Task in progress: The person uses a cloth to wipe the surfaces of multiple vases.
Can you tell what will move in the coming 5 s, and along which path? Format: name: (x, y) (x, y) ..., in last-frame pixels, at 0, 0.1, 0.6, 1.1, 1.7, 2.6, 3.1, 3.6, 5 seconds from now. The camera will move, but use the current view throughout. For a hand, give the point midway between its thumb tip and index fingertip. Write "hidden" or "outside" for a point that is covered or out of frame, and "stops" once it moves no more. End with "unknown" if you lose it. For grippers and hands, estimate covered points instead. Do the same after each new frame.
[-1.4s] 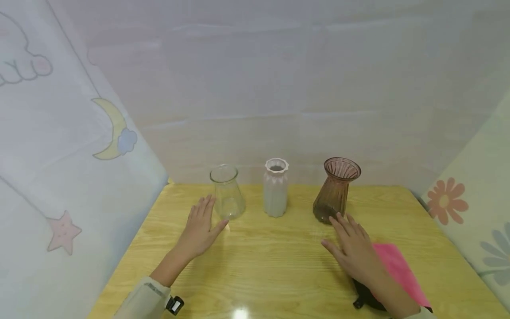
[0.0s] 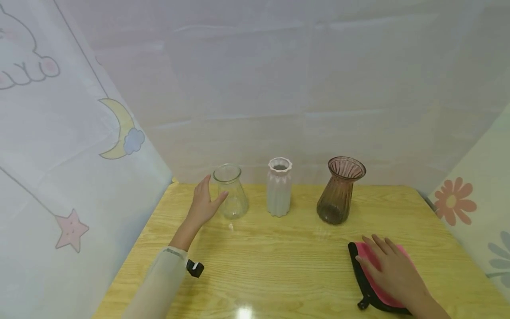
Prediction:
clear glass vase: (231, 193) (231, 193) (231, 193) (232, 192) (233, 192) (236, 202) (243, 210) (250, 219) (255, 226)
pink cloth with black trim: (384, 276) (384, 276) (384, 276) (384, 276) (381, 267) (364, 243) hidden hidden (287, 234)
left hand: (222, 184) (223, 182) (226, 178) (231, 177) (232, 177) (237, 187) (243, 195) (252, 203) (262, 208)
right hand: (367, 250) (366, 250) (368, 254) (365, 254) (367, 256) (367, 245) (353, 237) (332, 234) (278, 234)

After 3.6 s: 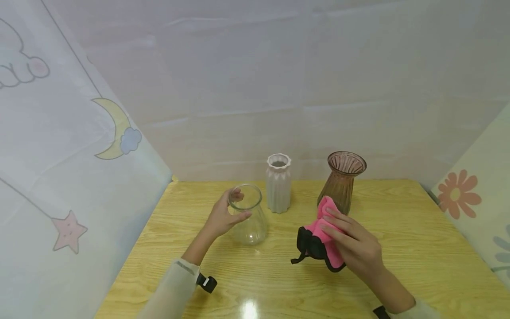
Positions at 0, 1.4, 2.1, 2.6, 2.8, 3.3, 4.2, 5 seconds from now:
clear glass vase: (249, 218) (254, 225) (256, 226) (256, 226) (254, 227) stops
pink cloth with black trim: (322, 237) (275, 238) (282, 253) (282, 245) (279, 234) (274, 239) (278, 240) (272, 239)
left hand: (251, 201) (260, 206) (260, 206) (258, 206) (258, 207) (257, 207) stops
right hand: (331, 232) (276, 232) (276, 245) (280, 238) (281, 228) (274, 232) (277, 234) (273, 233)

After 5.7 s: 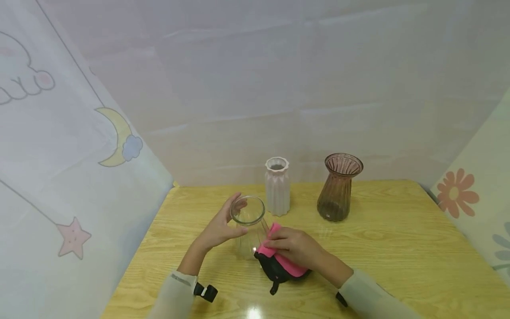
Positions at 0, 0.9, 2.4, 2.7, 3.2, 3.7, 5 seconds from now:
pink cloth with black trim: (280, 257) (270, 236) (273, 235) (270, 238) (275, 250) stops
right hand: (273, 248) (270, 231) (272, 230) (270, 232) (271, 245) stops

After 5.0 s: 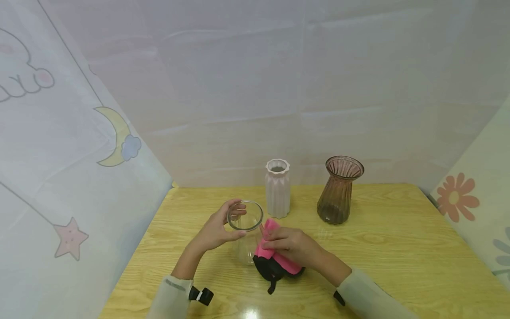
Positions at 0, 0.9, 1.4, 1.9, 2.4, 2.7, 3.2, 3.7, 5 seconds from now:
pink cloth with black trim: (277, 254) (272, 236) (268, 242) (274, 252) (281, 258) (275, 240) (268, 241) (276, 254) (269, 242)
right hand: (271, 250) (272, 235) (268, 237) (270, 248) (274, 252) (273, 239) (268, 238) (271, 250) (267, 239)

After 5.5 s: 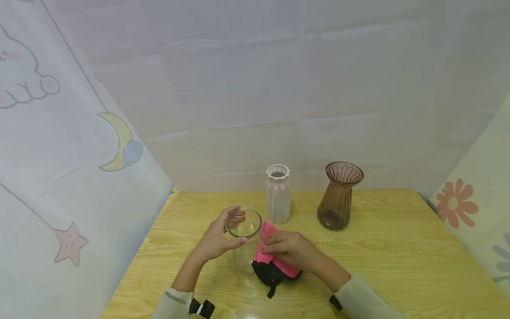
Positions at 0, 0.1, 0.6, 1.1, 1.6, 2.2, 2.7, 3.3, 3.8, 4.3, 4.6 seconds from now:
pink cloth with black trim: (274, 257) (277, 260) (281, 262) (270, 242) (267, 248) (279, 261) (272, 241) (268, 248) (275, 259) (279, 262) (272, 242)
right hand: (271, 255) (272, 257) (274, 257) (269, 239) (267, 246) (272, 259) (270, 241) (266, 246) (270, 257) (272, 259) (269, 243)

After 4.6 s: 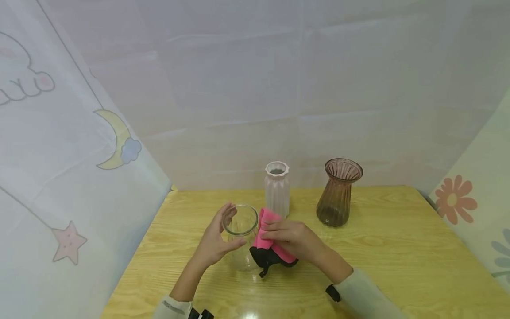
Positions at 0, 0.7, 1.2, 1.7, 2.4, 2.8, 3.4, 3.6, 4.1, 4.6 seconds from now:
pink cloth with black trim: (272, 240) (267, 247) (274, 255) (277, 259) (269, 243) (267, 243) (270, 253) (275, 258) (275, 247) (266, 241)
right hand: (269, 241) (266, 245) (269, 254) (270, 257) (267, 240) (264, 240) (267, 251) (269, 255) (273, 246) (265, 239)

